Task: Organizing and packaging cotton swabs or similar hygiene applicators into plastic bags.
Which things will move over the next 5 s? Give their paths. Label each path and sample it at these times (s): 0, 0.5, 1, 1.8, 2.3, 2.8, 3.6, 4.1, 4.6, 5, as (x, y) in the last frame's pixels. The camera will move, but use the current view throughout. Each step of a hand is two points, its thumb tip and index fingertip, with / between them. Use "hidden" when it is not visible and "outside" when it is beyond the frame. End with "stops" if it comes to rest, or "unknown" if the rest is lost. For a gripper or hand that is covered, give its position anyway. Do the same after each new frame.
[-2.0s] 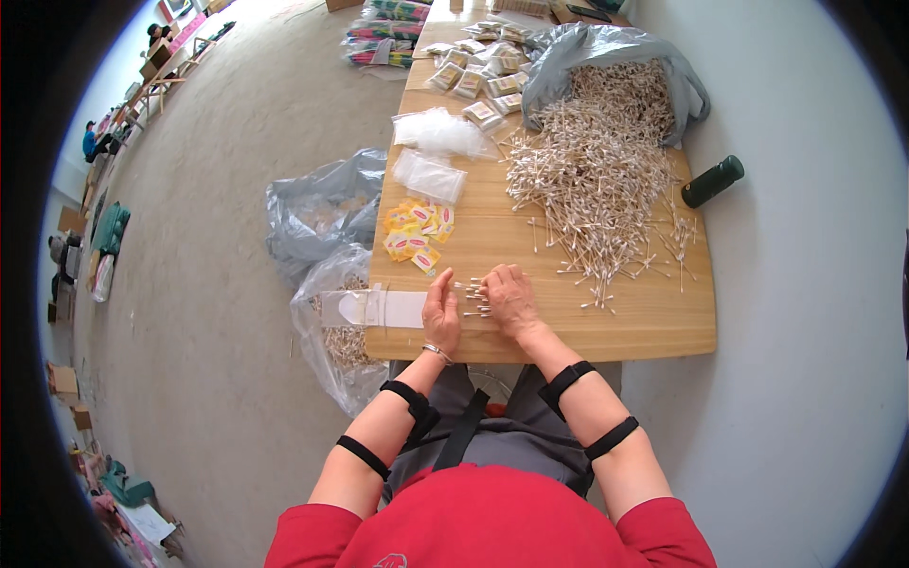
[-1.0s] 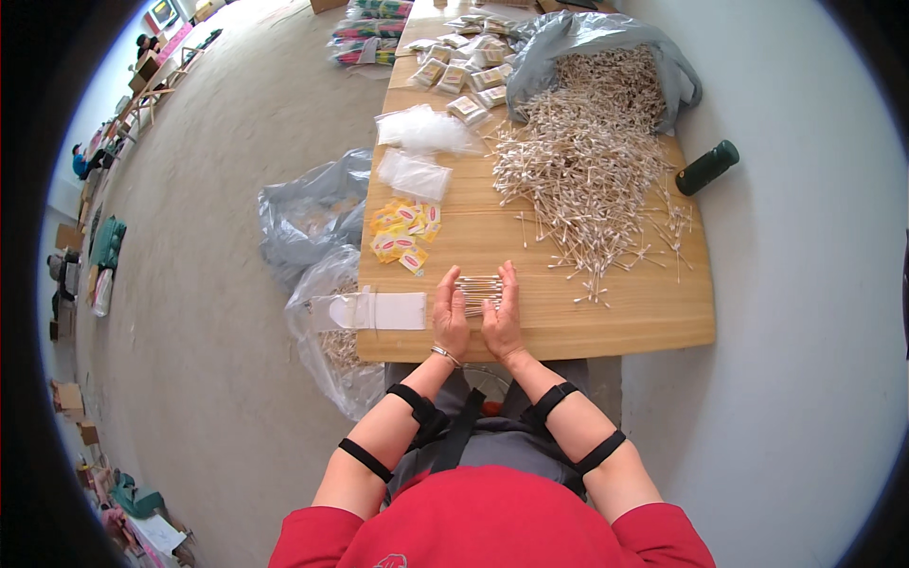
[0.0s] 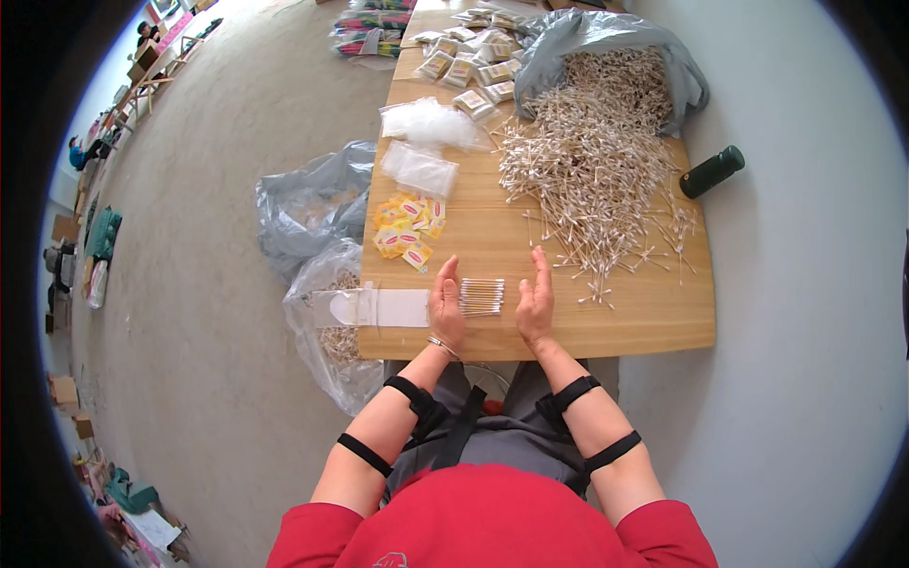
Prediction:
single cotton swab: hidden hidden hidden hidden hidden hidden hidden (496, 271) (458, 288) (451, 300)
left hand: (448, 278)/(454, 259) (448, 275)/(456, 257) (486, 306)/(478, 270) (443, 279)/(449, 259) (433, 279)/(443, 259) (442, 276)/(451, 257) (443, 276)/(448, 258) (466, 291)/(460, 271) (449, 291)/(450, 286) (442, 292)/(446, 293)
right hand: (514, 284)/(529, 252) (462, 325)/(481, 274) (525, 295)/(531, 263) (497, 283)/(499, 258) (507, 279)/(510, 254) (484, 282)/(489, 258) (483, 285)/(483, 280) (491, 272)/(490, 269) (468, 290)/(468, 294) (452, 305)/(451, 316)

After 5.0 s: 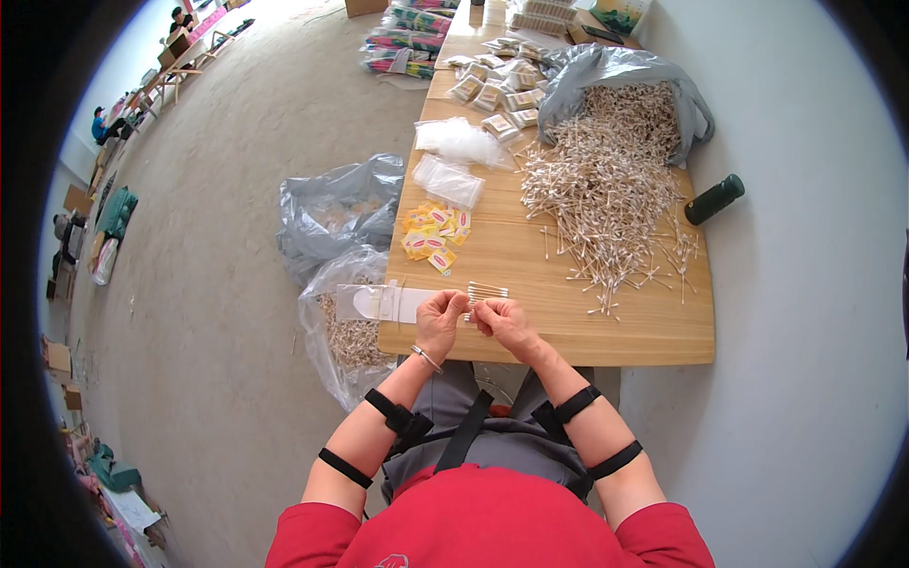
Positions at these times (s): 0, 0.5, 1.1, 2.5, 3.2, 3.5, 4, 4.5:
single cotton swab: (470, 302) (376, 339) hidden hidden hidden hidden hidden hidden
left hand: (462, 294)/(465, 296) (356, 325)/(360, 331) (420, 297)/(414, 277) (464, 312)/(465, 290) (480, 353)/(475, 317) (483, 353)/(475, 314) (486, 346)/(475, 309) (487, 338)/(475, 304)
right hand: (471, 306)/(468, 318) (477, 312)/(475, 307) (497, 299)/(493, 282) (467, 341)/(497, 288) unknown

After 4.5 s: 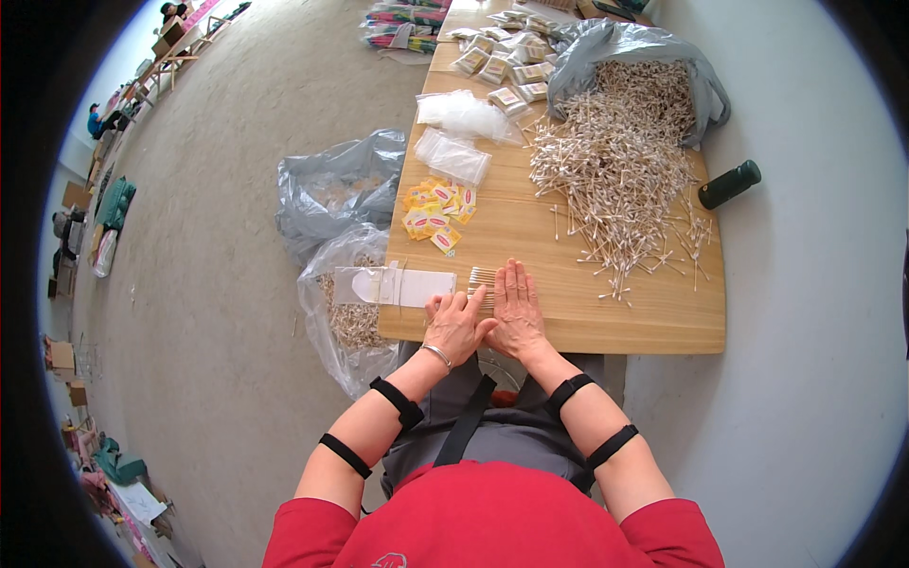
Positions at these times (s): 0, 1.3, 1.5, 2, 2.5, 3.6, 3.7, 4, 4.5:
row of cotton swabs: (489, 288) (489, 288) (490, 289) (488, 290) (480, 297) (421, 290) (423, 289) (422, 288) (408, 287)
left hand: (493, 321)/(482, 286) (482, 302)/(481, 273) (482, 302)/(482, 275) (479, 266)/(478, 255) (462, 276)/(468, 259) (399, 272)/(414, 258) (400, 272)/(416, 258) (395, 294)/(396, 252) (378, 302)/(387, 266)
right hand: (482, 321)/(505, 268) (478, 318)/(504, 268) (477, 318)/(504, 268) (466, 324)/(502, 268) (468, 322)/(494, 277) (417, 317)/(433, 273) (417, 318)/(433, 274) (413, 316)/(435, 269) (396, 317)/(417, 269)

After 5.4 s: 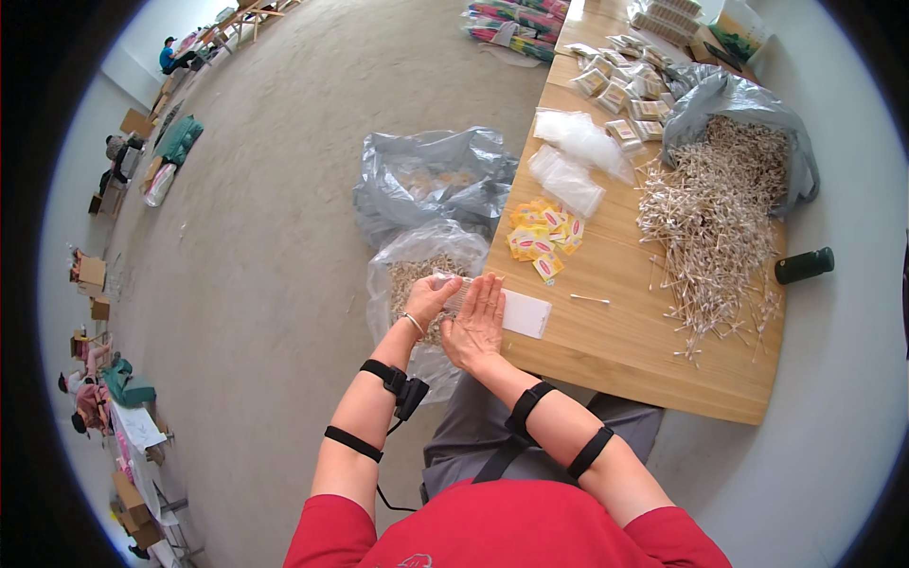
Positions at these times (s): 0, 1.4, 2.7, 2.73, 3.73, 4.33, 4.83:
single cotton swab: (591, 300) (591, 300) (591, 300) (591, 300) (578, 309) (597, 330) (591, 334)
yellow paper label: hidden (493, 300) (472, 296) stops
small handful of cotton swabs: hidden hidden hidden hidden hidden (625, 284) (595, 294)
left hand: (459, 281)/(459, 283) (462, 274)/(462, 278) (461, 275)/(462, 280) (461, 275)/(462, 279) (550, 303)/(558, 283) (594, 333)/(597, 330) (596, 269)/(604, 249)
right hand: (445, 321)/(483, 278) (501, 295)/(501, 290) (480, 304)/(483, 300) (478, 306)/(481, 301) (586, 317)/(589, 312) (625, 312)/(634, 303) (644, 316)/(646, 313)

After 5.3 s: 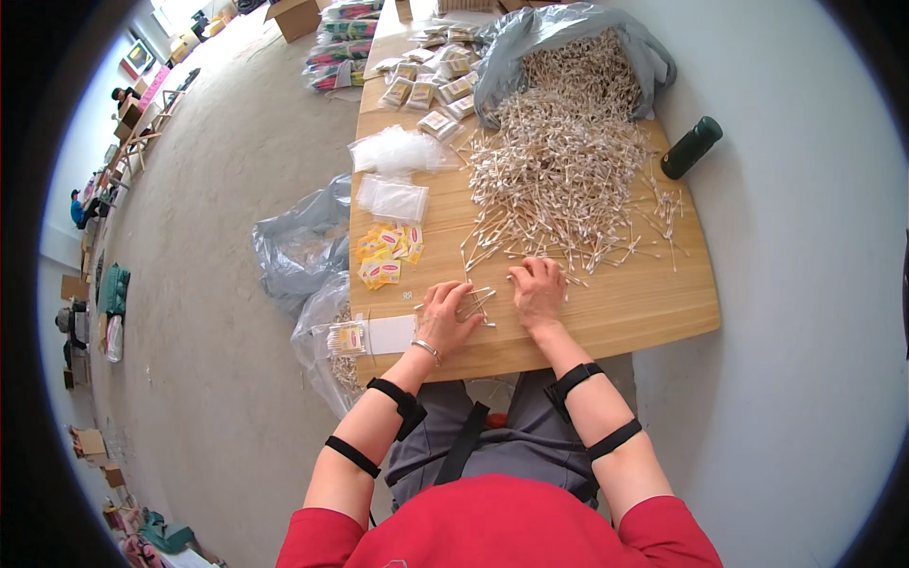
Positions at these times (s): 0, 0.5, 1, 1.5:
left hand: (473, 310)/(467, 286) (436, 307)/(434, 297) (470, 292)/(466, 283) (460, 276)/(459, 273)
right hand: (508, 283)/(505, 270) (490, 303)/(489, 293) (475, 330)/(475, 319) (477, 331)/(475, 322)

